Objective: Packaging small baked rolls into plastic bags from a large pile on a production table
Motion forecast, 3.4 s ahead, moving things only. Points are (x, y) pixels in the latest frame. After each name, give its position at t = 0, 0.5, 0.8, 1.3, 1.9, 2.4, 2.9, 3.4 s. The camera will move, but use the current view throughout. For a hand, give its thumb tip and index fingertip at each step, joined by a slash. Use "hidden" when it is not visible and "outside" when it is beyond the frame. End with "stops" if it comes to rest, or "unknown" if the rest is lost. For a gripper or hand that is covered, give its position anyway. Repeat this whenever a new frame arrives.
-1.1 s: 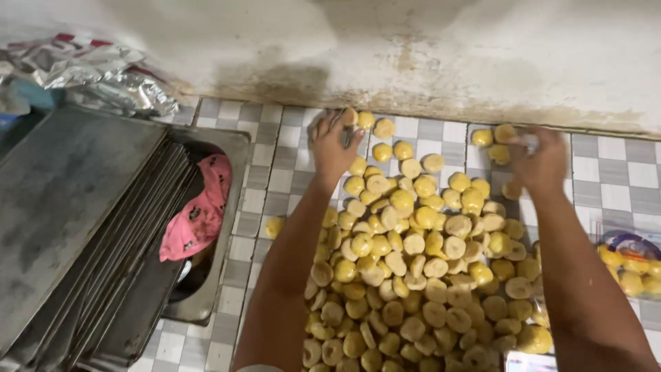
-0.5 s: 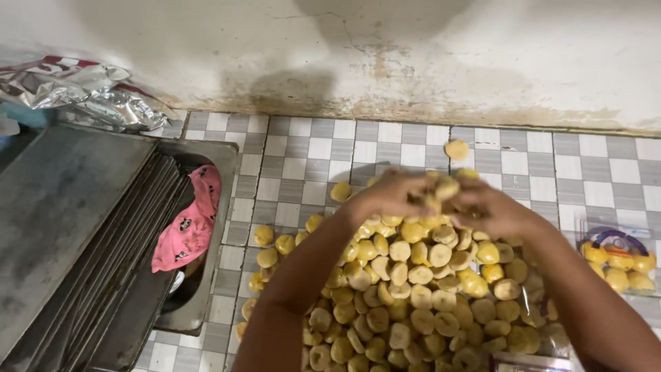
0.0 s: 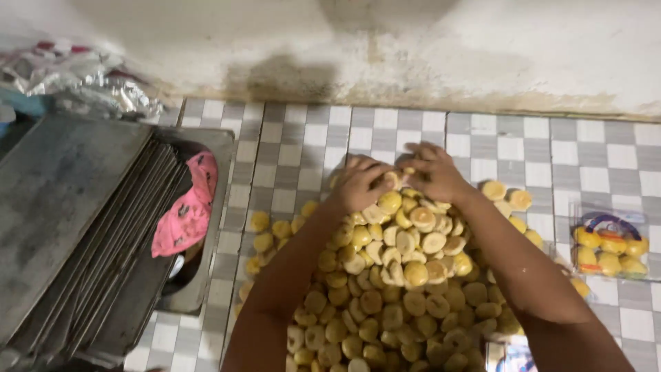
pile of small yellow baked rolls: (398, 274) (390, 283) (371, 287) (372, 299) (373, 294) (349, 306) (363, 324) (397, 333)
left hand: (390, 186)/(389, 169) (286, 215)/(276, 198) (290, 212)/(282, 192) (356, 205)/(360, 178) (365, 193)/(362, 202) outside/(225, 345) (312, 359)/(265, 354) outside/(295, 359)
right hand: (401, 181)/(400, 161) (471, 204)/(452, 185) (415, 187)/(416, 167) (405, 250)/(391, 235) (365, 234)/(360, 213) (376, 345)/(358, 312) outside/(324, 363) outside

